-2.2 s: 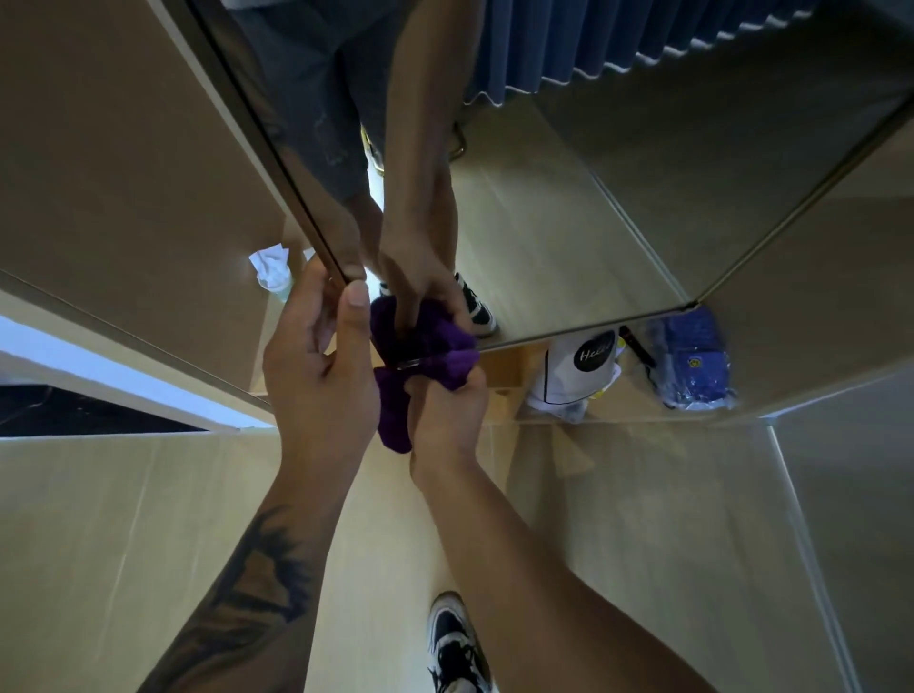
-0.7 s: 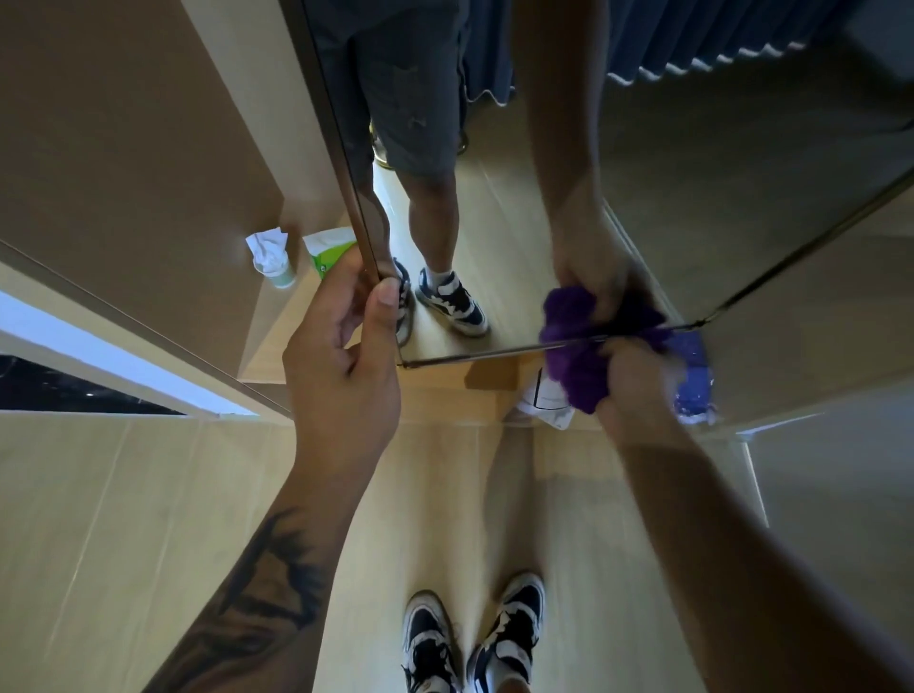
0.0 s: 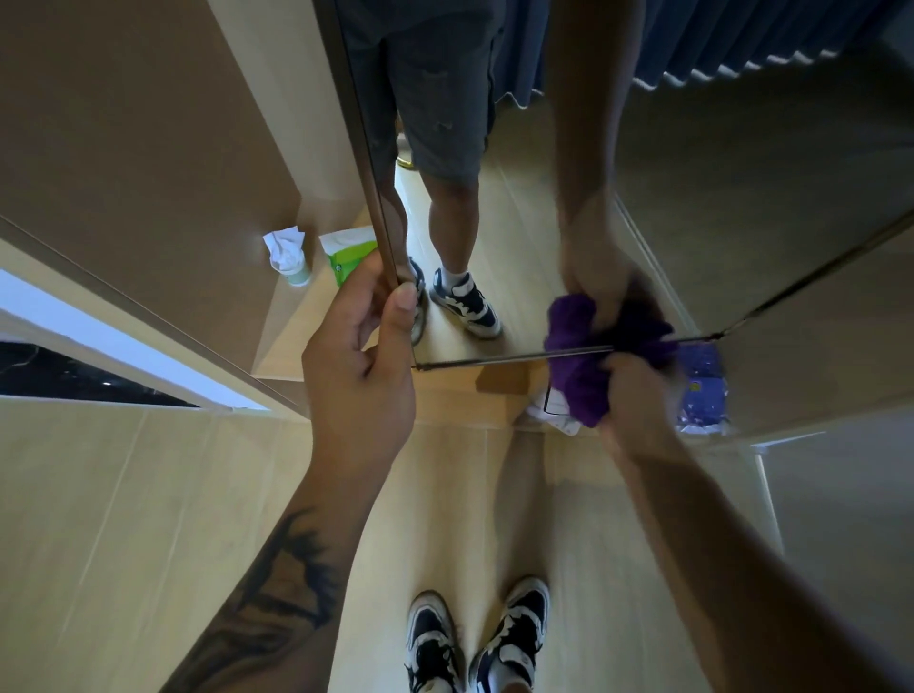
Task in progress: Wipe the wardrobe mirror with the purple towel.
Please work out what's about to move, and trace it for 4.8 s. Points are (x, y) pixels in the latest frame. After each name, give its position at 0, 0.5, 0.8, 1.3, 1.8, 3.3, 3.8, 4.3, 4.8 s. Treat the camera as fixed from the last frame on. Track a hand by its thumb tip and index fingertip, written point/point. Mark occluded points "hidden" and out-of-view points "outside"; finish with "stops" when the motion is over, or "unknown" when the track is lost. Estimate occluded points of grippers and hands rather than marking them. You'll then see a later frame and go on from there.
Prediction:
purple towel: (591, 377) (447, 397) (598, 370) (782, 326) (864, 296) (837, 310) (872, 294) (800, 326) (775, 337)
framed wardrobe mirror: (578, 136) (587, 146) (628, 59) outside outside outside outside outside outside
left hand: (399, 285)/(404, 279) (399, 276)/(413, 282) (406, 264)/(416, 266) (421, 236)/(435, 223) outside outside outside outside (896, 41)/outside
right hand: (600, 360)/(614, 348) (450, 382)/(457, 359) (605, 369)/(612, 338) (769, 333)/(789, 276) (866, 316)/(876, 262) (800, 350)/(835, 280) (831, 317)/(881, 247) (816, 332)/(833, 276) (781, 355)/(794, 307)

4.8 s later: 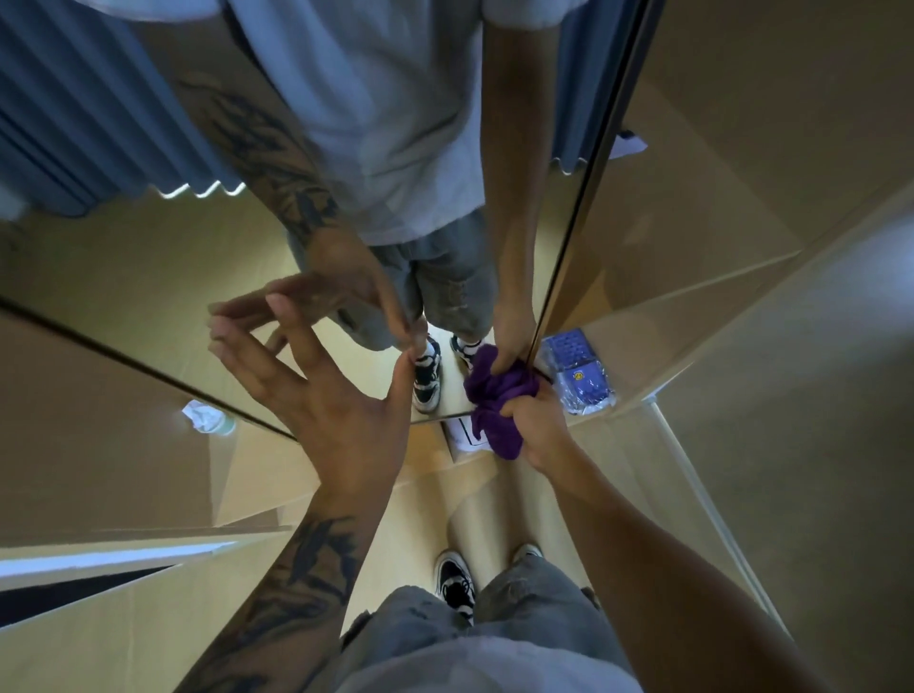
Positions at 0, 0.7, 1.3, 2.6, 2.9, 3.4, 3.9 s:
purple towel: (503, 414) (513, 393) (496, 414) (494, 421) (515, 373) (526, 344) (529, 354)
framed wardrobe mirror: (343, 171) (332, 170) (342, 178) (343, 195) (329, 156) (309, 86) (305, 64)
left hand: (417, 340)/(274, 301) (425, 366)/(378, 300) (475, 356)/(432, 289) (479, 353)/(439, 289) (478, 351)/(429, 287) (478, 358)/(437, 291) (474, 351)/(437, 287)
right hand: (513, 421)/(504, 395) (521, 405)/(524, 368) (509, 424)/(490, 397) (505, 423)/(488, 409) (518, 397)/(526, 365) (530, 372)/(521, 330) (526, 379)/(520, 337)

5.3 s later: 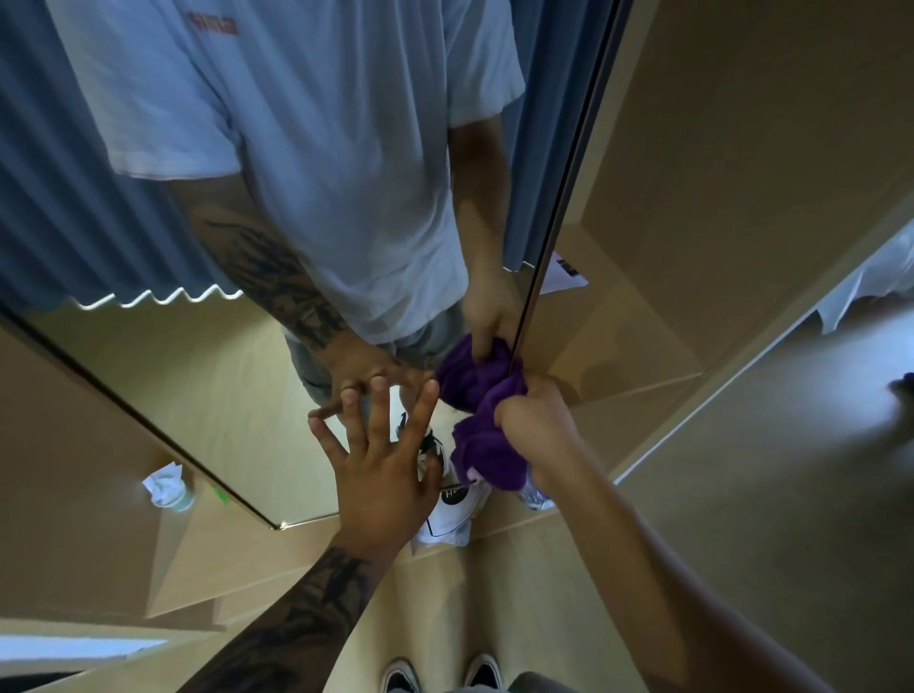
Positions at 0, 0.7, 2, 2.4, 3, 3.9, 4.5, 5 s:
purple towel: (488, 432) (484, 412) (495, 411) (506, 410) (502, 358) (520, 323) (511, 303) (507, 309)
framed wardrobe mirror: (321, 207) (322, 220) (328, 215) (326, 212) (308, 203) (307, 177) stops
left hand: (423, 444)/(421, 382) (425, 442)/(421, 380) (424, 438)/(426, 383) (420, 439)/(427, 381) (416, 442)/(422, 385) (438, 350)/(428, 276) stops
right hand: (510, 417)/(492, 402) (486, 446)/(489, 396) (505, 397)/(497, 379) (512, 382)/(508, 383) (519, 352)/(511, 327) (550, 296)/(533, 288) (533, 304)/(525, 252) (523, 292)/(523, 255)

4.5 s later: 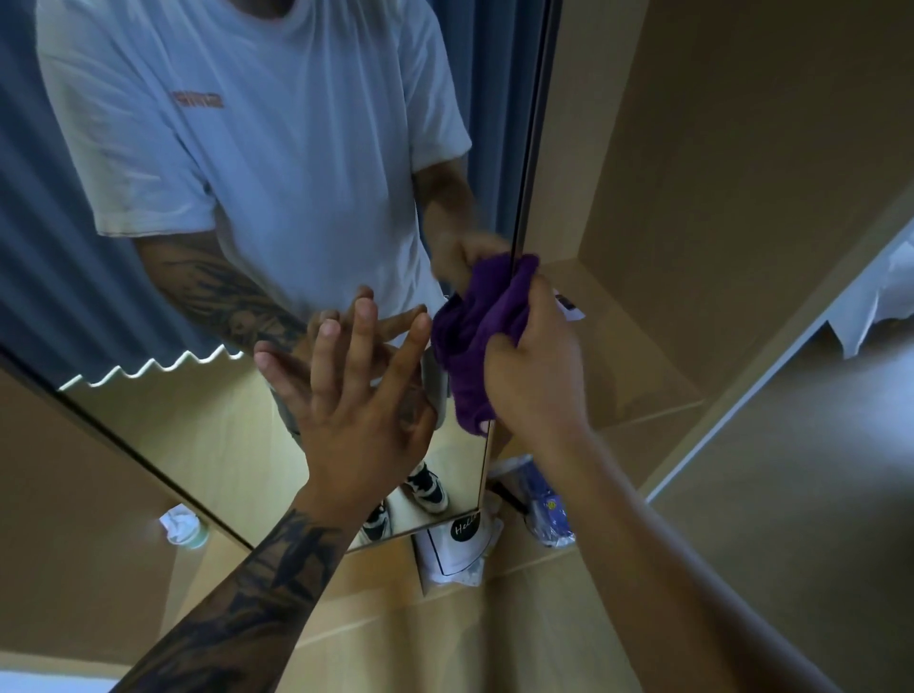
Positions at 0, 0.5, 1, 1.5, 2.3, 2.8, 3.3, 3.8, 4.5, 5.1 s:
purple towel: (486, 340) (481, 345) (480, 344) (483, 344) (490, 337) (496, 270) (499, 284) (508, 220) (501, 299) (512, 212)
framed wardrobe mirror: (300, 236) (300, 238) (300, 240) (299, 236) (299, 241) (300, 237) (291, 226) (287, 223) (283, 226) (276, 212)
left hand: (425, 383)/(411, 319) (425, 379)/(406, 318) (423, 380)/(404, 318) (424, 382)/(406, 318) (416, 390)/(405, 328) (417, 382)/(404, 321) (446, 296)/(418, 215) (438, 280)/(427, 204) stops
right hand: (506, 340)/(497, 294) (496, 330)/(493, 297) (495, 344)/(498, 295) (505, 344)/(493, 303) (526, 321)/(504, 297) (536, 240)/(518, 199) (524, 252)/(509, 222) (531, 182)/(520, 144) (520, 266)/(506, 234) (538, 172)/(524, 119)

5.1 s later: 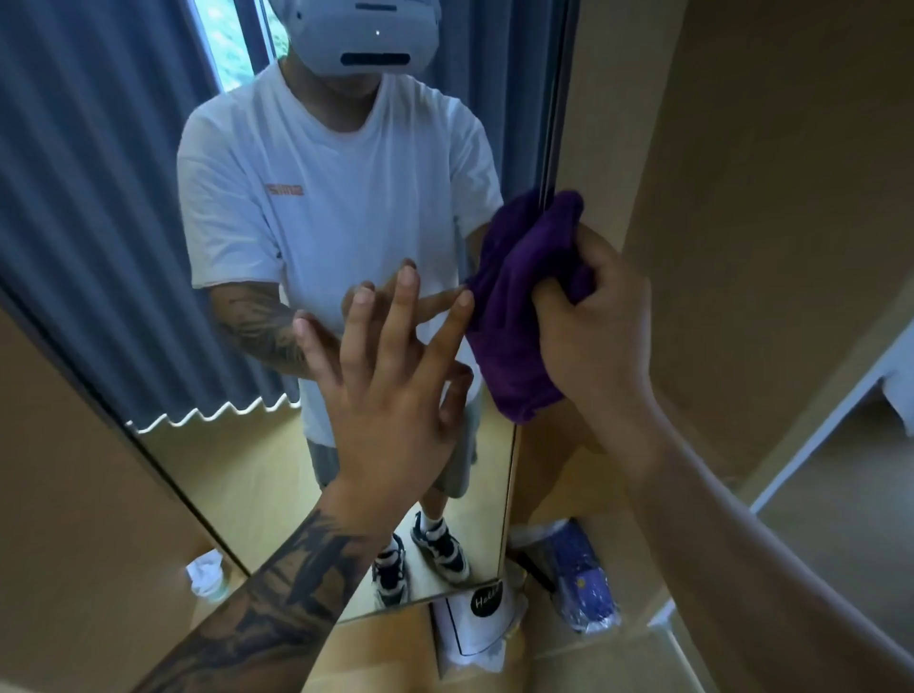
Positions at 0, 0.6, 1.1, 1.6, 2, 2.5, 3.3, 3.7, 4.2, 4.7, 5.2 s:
purple towel: (523, 303) (524, 297) (522, 315) (524, 313) (524, 290) (532, 253) (527, 277) (517, 292) (514, 320) (519, 300) (524, 239)
framed wardrobe mirror: (328, 300) (332, 307) (336, 307) (330, 292) (326, 291) (320, 281) (305, 251) (301, 247) (293, 248) stops
left hand: (459, 357)/(450, 297) (457, 356)/(448, 296) (460, 356)/(449, 298) (461, 356)/(450, 296) (461, 355)/(450, 297) (458, 354)/(449, 294) (444, 279)/(417, 182) (444, 279)/(418, 183) (439, 272)/(419, 184) stops
right hand: (545, 271)/(532, 231) (548, 272)/(530, 245) (546, 293)/(531, 265) (549, 295)/(532, 269) (555, 259)/(534, 227) (563, 211)/(545, 176) (557, 245)/(533, 213) (551, 257)/(526, 250) (544, 288)/(523, 269) (549, 264)/(530, 243) (562, 195)/(535, 168)

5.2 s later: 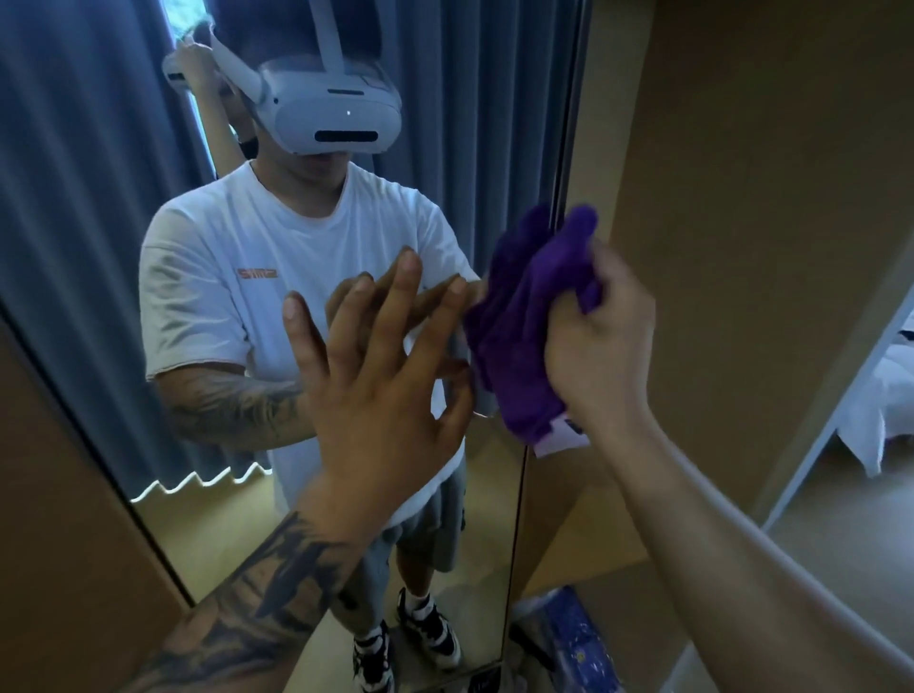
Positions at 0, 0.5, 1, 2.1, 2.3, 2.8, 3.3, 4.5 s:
purple towel: (531, 323) (540, 239) (543, 215) (537, 243) (544, 188) (552, 164) (546, 141) (553, 109)
framed wardrobe mirror: (326, 343) (324, 348) (304, 324) (304, 258) (299, 253) (287, 253) (292, 265) (258, 225)
left hand: (452, 351)/(443, 279) (452, 347)/(442, 278) (445, 226)/(427, 131) (459, 226)/(423, 122) (464, 224)/(427, 122) (462, 221)/(430, 105) (463, 218)/(437, 101) (435, 65)/outside
right hand: (562, 286)/(539, 265) (581, 208)/(559, 181) (585, 168)/(560, 144) (564, 194)/(545, 179) (577, 123)/(560, 107) (580, 100)/(562, 67) (579, 69)/(577, 30) (594, 11)/outside

